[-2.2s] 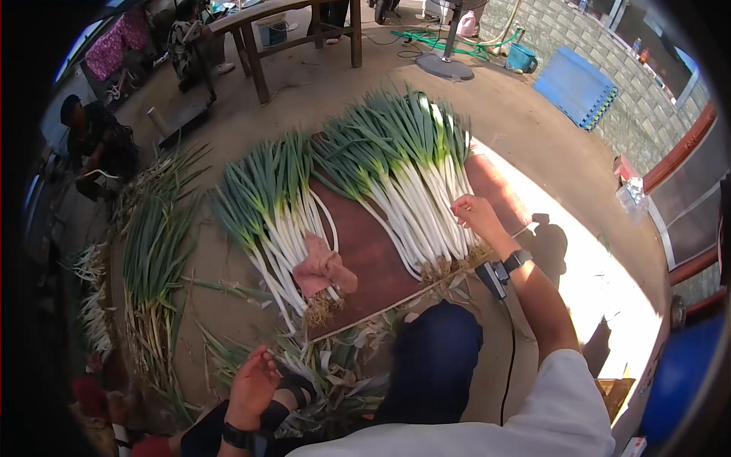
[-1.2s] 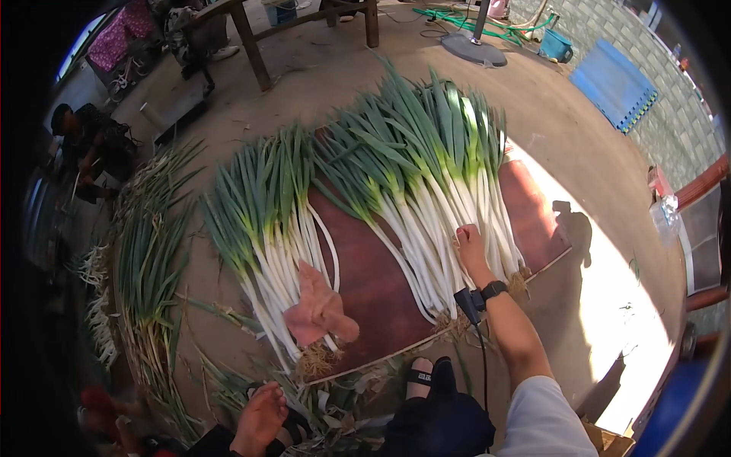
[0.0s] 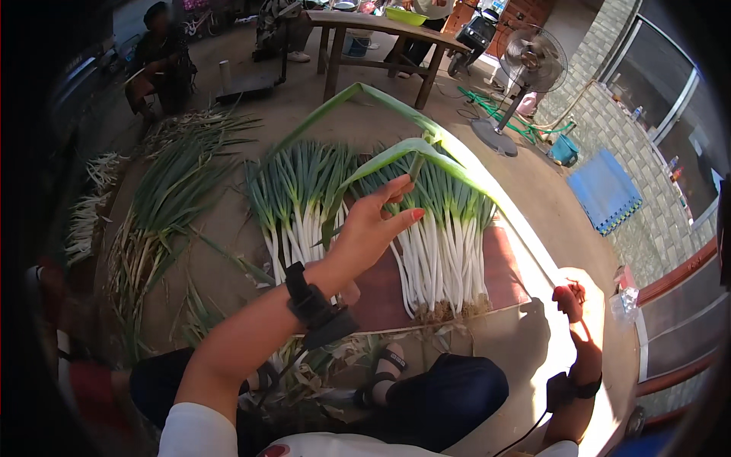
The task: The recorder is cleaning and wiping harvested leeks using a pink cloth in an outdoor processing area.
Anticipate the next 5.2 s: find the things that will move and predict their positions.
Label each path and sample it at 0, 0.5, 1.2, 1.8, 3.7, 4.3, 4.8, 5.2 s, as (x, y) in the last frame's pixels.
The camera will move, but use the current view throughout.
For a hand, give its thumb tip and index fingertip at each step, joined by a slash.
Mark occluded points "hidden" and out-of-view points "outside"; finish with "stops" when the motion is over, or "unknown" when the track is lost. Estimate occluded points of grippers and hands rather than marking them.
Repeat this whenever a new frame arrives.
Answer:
leek with long bent leaves: (503, 203) (476, 248) (478, 223) (494, 228) (457, 209) (458, 242) (459, 269) (459, 278)
left hand: (410, 214)/(401, 180) (334, 227)/(335, 216) (204, 313)/(193, 284) (339, 252)/(341, 225) (289, 347)/(289, 344) (348, 248)/(354, 215) (386, 240)/(392, 235) (346, 252)/(340, 262)
right hand: (560, 285)/(557, 282) (567, 302)/(562, 291) (550, 282)/(548, 279) (560, 290)/(558, 286) (454, 235)/(457, 223) (472, 297)/(472, 289) (493, 317)/(493, 311) (502, 319)/(502, 313)

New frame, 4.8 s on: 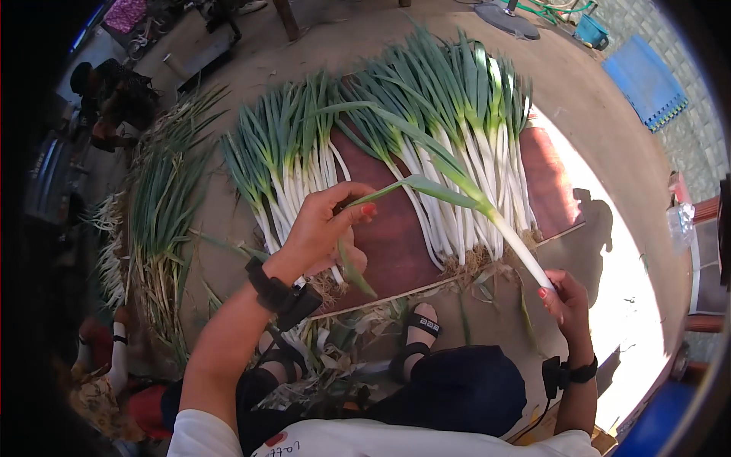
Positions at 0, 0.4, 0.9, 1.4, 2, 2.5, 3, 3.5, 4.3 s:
leek with long bent leaves: (493, 215) (495, 228) (508, 239) (540, 86) (487, 163) (487, 163) (487, 163) (487, 163) hidden
left hand: (364, 207)/(373, 195) (314, 236)/(314, 249) (205, 206)/(211, 218) (201, 278)/(191, 271) (277, 326)/(277, 316) (273, 328)/(273, 318) (275, 341)/(274, 331) (272, 338)/(271, 327) (223, 371)/(235, 356)
right hand: (543, 291)/(543, 280) (556, 288)/(556, 276) (561, 301)/(559, 294) (551, 156)/(543, 148) (480, 209)/(481, 193) (513, 265)/(494, 258) (504, 254)/(490, 250) (490, 246)/(508, 242) (581, 275)/(578, 261)

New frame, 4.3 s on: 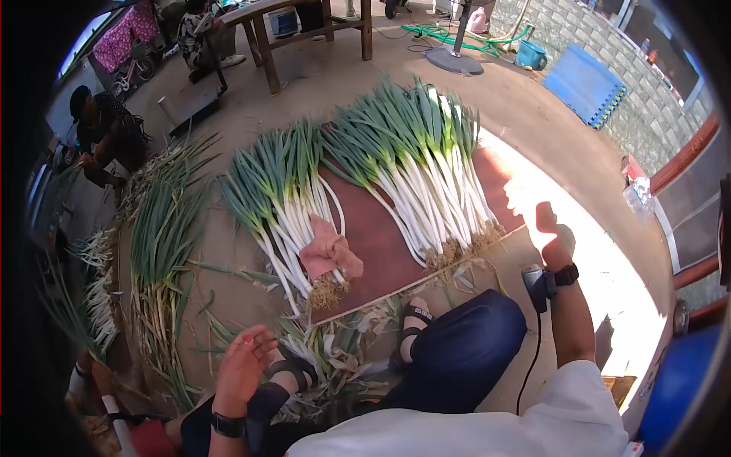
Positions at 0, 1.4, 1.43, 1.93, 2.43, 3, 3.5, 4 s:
pink cloth: (329, 251) (329, 251) (329, 251) (335, 248) (354, 221) (355, 264) (313, 326) (301, 281)
leek with long curved white stalk: (274, 263) (274, 263) (274, 263) (287, 255) (227, 222) (276, 230) (296, 272) (306, 275)
left hand: (248, 345)/(258, 333) (269, 312)/(276, 306) (266, 300)/(272, 293) (299, 300)/(295, 297) (225, 243)/(236, 242) (292, 300)/(300, 293) (328, 348)/(334, 348) (284, 371)/(296, 380)
right hand: (517, 205)/(512, 197) (333, 333)/(329, 329) (332, 326)/(328, 321) (338, 261)/(337, 250) (368, 231)/(358, 235) (381, 245)/(353, 245) (311, 329)/(308, 324) (308, 266)/(300, 266)

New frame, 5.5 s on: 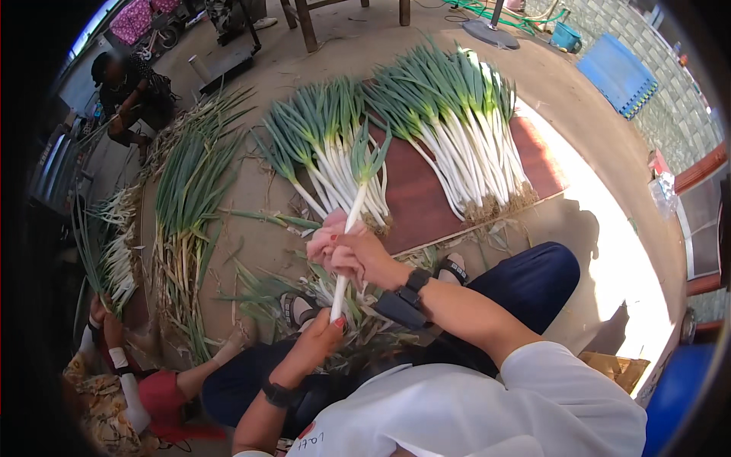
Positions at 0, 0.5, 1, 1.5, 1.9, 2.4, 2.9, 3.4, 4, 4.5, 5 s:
pink cloth: (337, 246) (395, 167) (368, 221) (362, 208) (360, 237) (380, 212) (344, 250) (319, 278) (337, 286) (387, 184) (385, 181)
leek with long curved white stalk: (355, 209) (364, 224) (361, 246) (368, 242) (342, 265) (345, 259) (352, 263) (332, 222) (339, 236) (330, 238) (330, 227)
left hand: (342, 324)/(343, 328) (320, 379)/(321, 378) (311, 373)/(310, 352) (310, 356)/(330, 357) (333, 361)/(328, 357) (331, 373)/(329, 368) (324, 359)/(330, 354) (313, 304)/(329, 307) (331, 325)/(342, 330) (305, 322)/(316, 335) (304, 330)/(315, 344)
right hand: (336, 237)/(330, 242) (394, 148)/(388, 152) (363, 208)/(360, 208) (377, 186)/(371, 191) (355, 224)/(348, 226) (379, 195)/(375, 197) (352, 213)/(345, 217) (321, 270)/(318, 268) (330, 295)/(327, 296) (371, 212)/(367, 211) (388, 172)/(393, 167)

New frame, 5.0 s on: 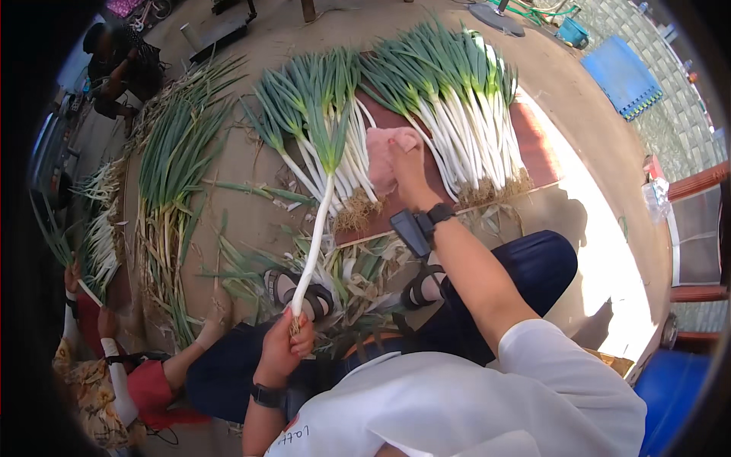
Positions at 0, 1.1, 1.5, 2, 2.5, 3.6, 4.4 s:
pink cloth: (386, 154) (410, 184) stops
leek with long curved white stalk: (326, 200) (379, 168) (494, 5) (544, 13) (497, 124) (493, 133) (493, 133)
left hand: (292, 310)/(304, 325) (376, 306)/(372, 315) (364, 269)/(350, 281) (343, 273)/(344, 279) (324, 278)/(327, 283) (287, 169)/(290, 173) (334, 179)/(320, 181)
right hand: (390, 145)/(395, 140) (376, 193)/(363, 194) (523, 35)/(491, 30) (542, 59)/(529, 41) (484, 163)/(483, 167) (487, 202)/(491, 201) (502, 199)/(503, 199)

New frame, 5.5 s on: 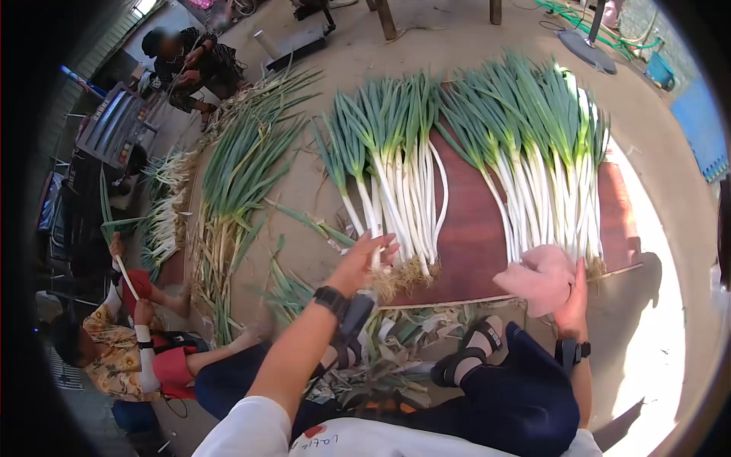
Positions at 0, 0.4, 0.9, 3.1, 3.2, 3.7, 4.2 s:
pink cloth: (539, 278) (618, 233) (375, 350) (401, 262) (361, 288) (369, 304) (398, 291)
leek with short forked leaves: (367, 206) (271, 231) (324, 261) (359, 319) (342, 329) (372, 312) (385, 325)
left hand: (383, 237)/(383, 235) (255, 279)/(269, 262) (333, 360)/(335, 320) (301, 412)/(314, 419) (320, 380)/(333, 391) (340, 359)/(346, 369) (337, 397)/(330, 410)
right hand: (585, 262)/(560, 253) (641, 281)/(642, 263) (362, 336)/(349, 337) (402, 253)/(391, 246) (365, 281)/(351, 274) (371, 300)/(363, 294) (403, 287)/(400, 280)

